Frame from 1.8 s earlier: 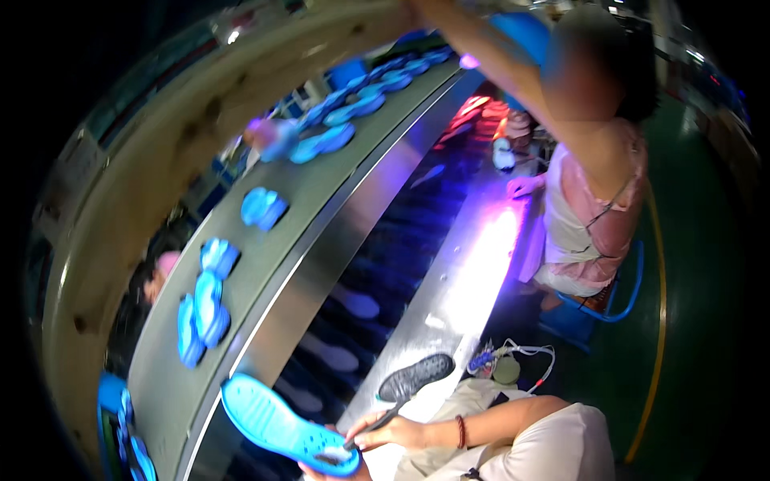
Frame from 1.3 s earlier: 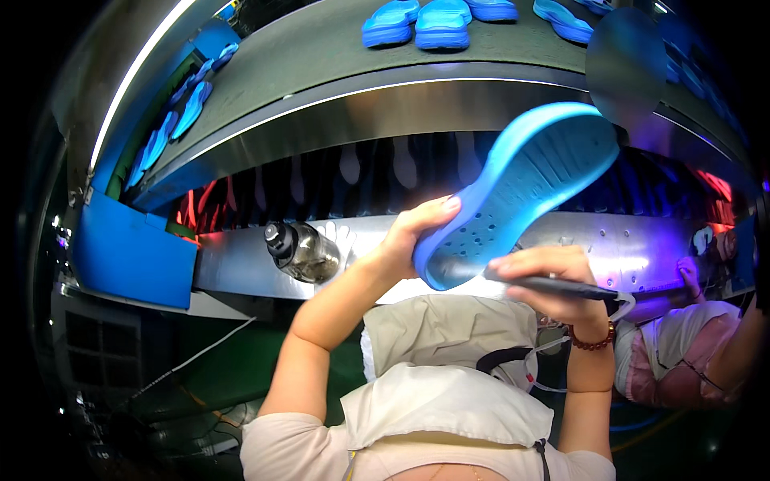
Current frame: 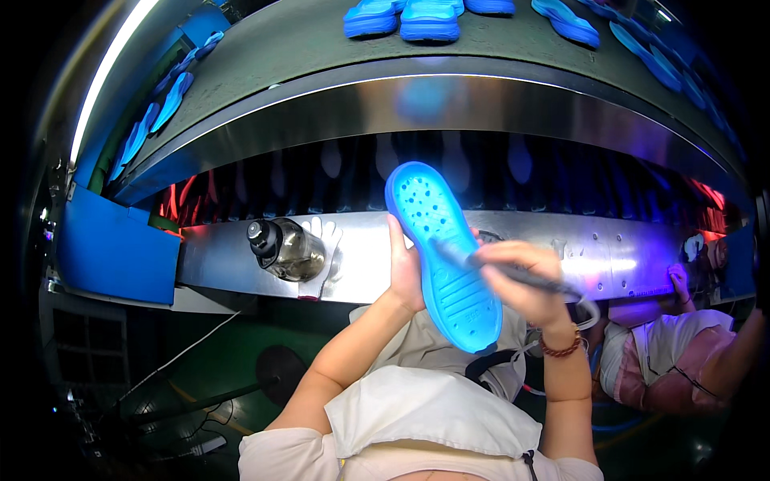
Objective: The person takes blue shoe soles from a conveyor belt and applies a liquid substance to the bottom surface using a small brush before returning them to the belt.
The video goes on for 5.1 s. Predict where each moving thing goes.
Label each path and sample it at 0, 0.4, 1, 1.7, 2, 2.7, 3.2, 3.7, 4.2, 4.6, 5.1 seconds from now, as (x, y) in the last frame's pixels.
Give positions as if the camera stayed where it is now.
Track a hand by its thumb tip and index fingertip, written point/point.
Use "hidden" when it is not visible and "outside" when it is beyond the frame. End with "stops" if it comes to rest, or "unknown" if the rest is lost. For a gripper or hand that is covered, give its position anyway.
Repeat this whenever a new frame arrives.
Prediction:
black-handled brush with tube: (505, 269) (491, 286) (521, 285) (513, 291) (512, 304) (543, 301) (506, 238) (508, 209) (476, 244) (545, 266) (557, 250)
blue shoe sole: (445, 257) (431, 243) (418, 188) (464, 159) (504, 214) (459, 264) (473, 229) (459, 227) (446, 251) (427, 236) (190, 71)
left hand: (385, 214)/(462, 211) (363, 204)/(445, 186) (348, 202)/(440, 179) (395, 185)/(451, 177) (430, 191)/(478, 204) (431, 232)/(442, 252) (445, 227)/(461, 238) (434, 230)/(447, 236) (427, 243)/(450, 245) (367, 250)/(402, 244) (205, 108)/(260, 69)
right hand: (488, 275)/(484, 258) (479, 292)/(474, 274) (514, 296)/(510, 276) (503, 300)/(501, 283) (500, 310)/(493, 296) (531, 314)/(517, 299) (474, 238)/(474, 246) (482, 203)/(483, 222) (459, 250)/(471, 228) (589, 259)/(559, 253) (594, 255)/(570, 247)

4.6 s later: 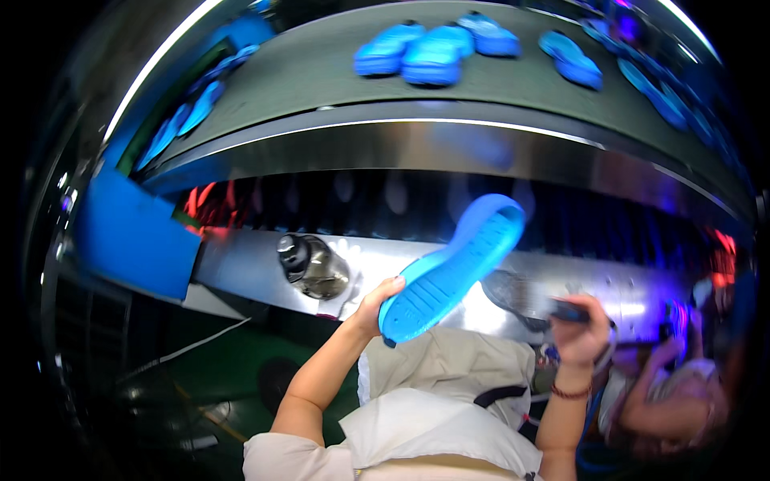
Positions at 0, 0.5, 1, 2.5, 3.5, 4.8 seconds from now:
black-handled brush with tube: (556, 309) (567, 294) (567, 295) (566, 297) (570, 298) (570, 283)
blue shoe sole: (452, 271) (245, 81) stops
blue shoe sole: (386, 51) (386, 51) (386, 51) (386, 51) (380, 36) (518, 295)
left hand: (399, 278)/(429, 275) (288, 137)/(341, 110) unknown
right hand: (595, 305)/(569, 298) (601, 301)/(580, 292) (594, 301)/(577, 292) (593, 304)/(575, 294) (592, 304)/(578, 296) (576, 290)/(573, 275)

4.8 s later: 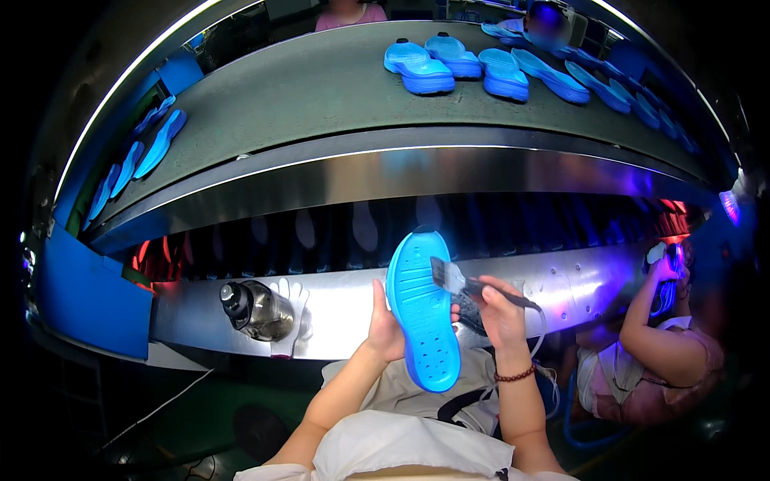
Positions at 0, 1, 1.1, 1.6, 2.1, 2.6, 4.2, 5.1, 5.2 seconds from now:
black-handled brush with tube: (479, 287) (481, 275) (470, 299) (479, 292) (479, 329) (475, 333) (491, 317) (496, 336) (505, 313)
blue shoe sole: (425, 310) (427, 303) (433, 307) (427, 297) (430, 291) (425, 286) (401, 239) (466, 229) (485, 238)
left hand: (374, 279)/(446, 287) (379, 272)/(442, 273) (381, 271)/(445, 270) (370, 269)/(435, 265) (374, 263)/(440, 266) (369, 262)/(441, 265) (325, 239)/(411, 216) (401, 262)/(439, 247) (414, 262)/(450, 253)
right hand: (487, 293)/(481, 279) (469, 285)/(463, 267) (454, 305)/(444, 287) (469, 302)/(464, 284) (467, 337)/(458, 323) (455, 343)/(447, 327) (485, 330)/(480, 313) (485, 340)/(477, 321) (489, 337)/(480, 317)

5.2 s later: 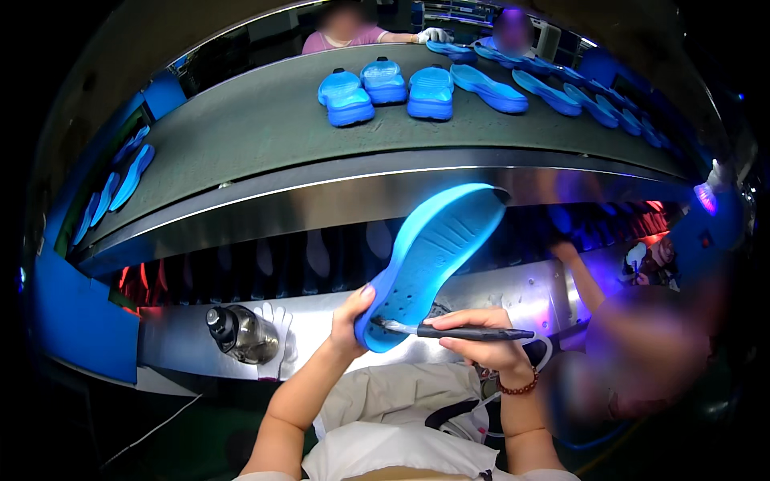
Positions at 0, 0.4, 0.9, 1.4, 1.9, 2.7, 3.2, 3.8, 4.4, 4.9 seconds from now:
black-handled brush with tube: (455, 332) (450, 370) (461, 346) (473, 358) (421, 384) (437, 341) (436, 359) (448, 351) (474, 348) (464, 272)
blue shoe sole: (427, 265) (440, 309) (407, 311) (357, 300) (354, 312) (349, 277) (372, 254) (430, 293) (397, 330) (392, 306)
left hand: (365, 288)/(402, 276) (399, 290)/(424, 301) (363, 283)/(392, 297) (301, 272)/(359, 270) (301, 294)/(359, 276) (290, 275)/(356, 253) (321, 284)/(366, 262) (377, 278)/(412, 286) (374, 309)/(390, 320) (357, 299)/(392, 299)
right hand: (441, 355)/(431, 337) (445, 381)/(432, 369) (464, 354)/(450, 345) (451, 367)/(444, 351) (415, 379)/(409, 372) (441, 347)/(430, 328) (425, 365)/(415, 352) (438, 363)/(426, 352) (466, 355)/(453, 345) (457, 278)/(455, 269)

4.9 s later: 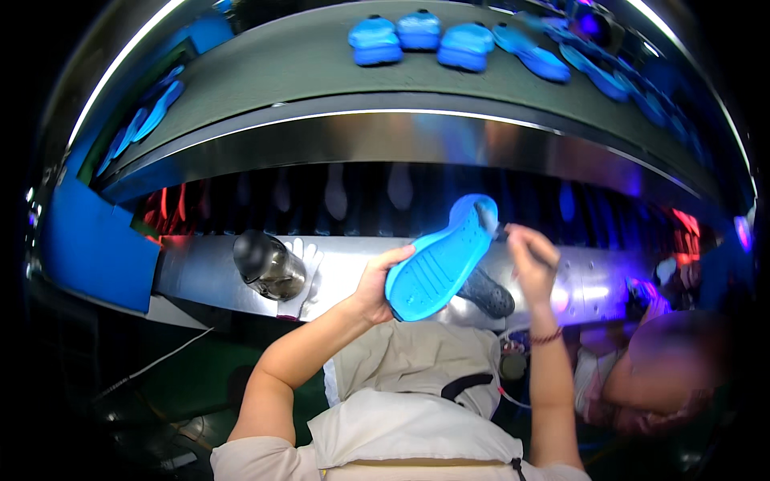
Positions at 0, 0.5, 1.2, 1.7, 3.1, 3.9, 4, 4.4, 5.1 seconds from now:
black-handled brush with tube: (520, 239) (538, 297) (529, 302) (538, 296) (506, 289) (508, 319) (518, 335) (514, 305) (506, 294)
blue shoe sole: (443, 259) (241, 127) (188, 81) stops
blue shoe sole: (374, 41) (374, 41) (378, 42) (323, 181) (455, 277) (414, 224) (408, 221) (417, 217) (426, 192)
left hand: (411, 244)/(443, 251) (188, 161)/(234, 127) (382, 56)/(368, 51) (290, 230)/(330, 199) (416, 229)/(474, 241) (353, 215)/(451, 202) (347, 212)/(446, 202) (350, 205)/(445, 198) (369, 206)/(454, 190)
right hand: (513, 244)/(511, 235) (560, 299)/(546, 288) (548, 299)/(530, 287) (542, 304)/(541, 286) (493, 290)/(489, 271) (497, 328)/(494, 313) (502, 337)/(499, 323) (501, 321)/(499, 304) (503, 299)/(495, 278)

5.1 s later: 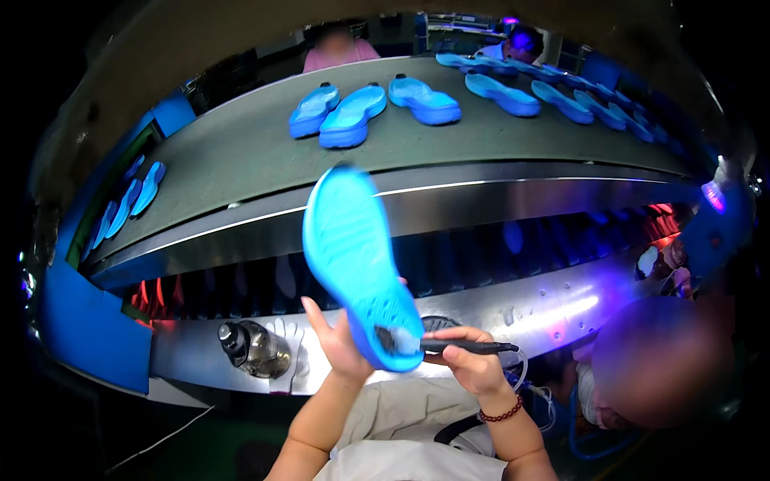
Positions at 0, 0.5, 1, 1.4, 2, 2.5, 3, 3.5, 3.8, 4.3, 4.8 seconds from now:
black-handled brush with tube: (448, 345) (455, 376) (476, 367) (475, 383) (454, 380) (448, 403) (457, 350) (443, 380) (458, 368) (479, 390) (485, 375)
blue shoe sole: (361, 267) (440, 306) (427, 348) (392, 339) (385, 337) (364, 317) (369, 279) (391, 263) (401, 257) (414, 279) (428, 336)
left hand: (305, 293)/(379, 261) (387, 302)/(427, 306) (392, 329)/(415, 342) (340, 303)/(385, 318) (326, 301)/(392, 294) (299, 290)/(361, 265) (302, 280)/(377, 257) (348, 296)/(384, 276) (354, 284)/(397, 269) (363, 276)/(406, 276) (403, 311)/(421, 326)
right hand: (445, 351)/(435, 333) (447, 381)/(434, 368) (473, 377)/(459, 371) (472, 389)/(462, 377) (436, 385)/(428, 374) (435, 399)/(425, 387) (453, 359)/(442, 343) (435, 378)/(428, 364) (443, 372)/(437, 357) (442, 396)/(427, 384) (474, 373)/(455, 375)

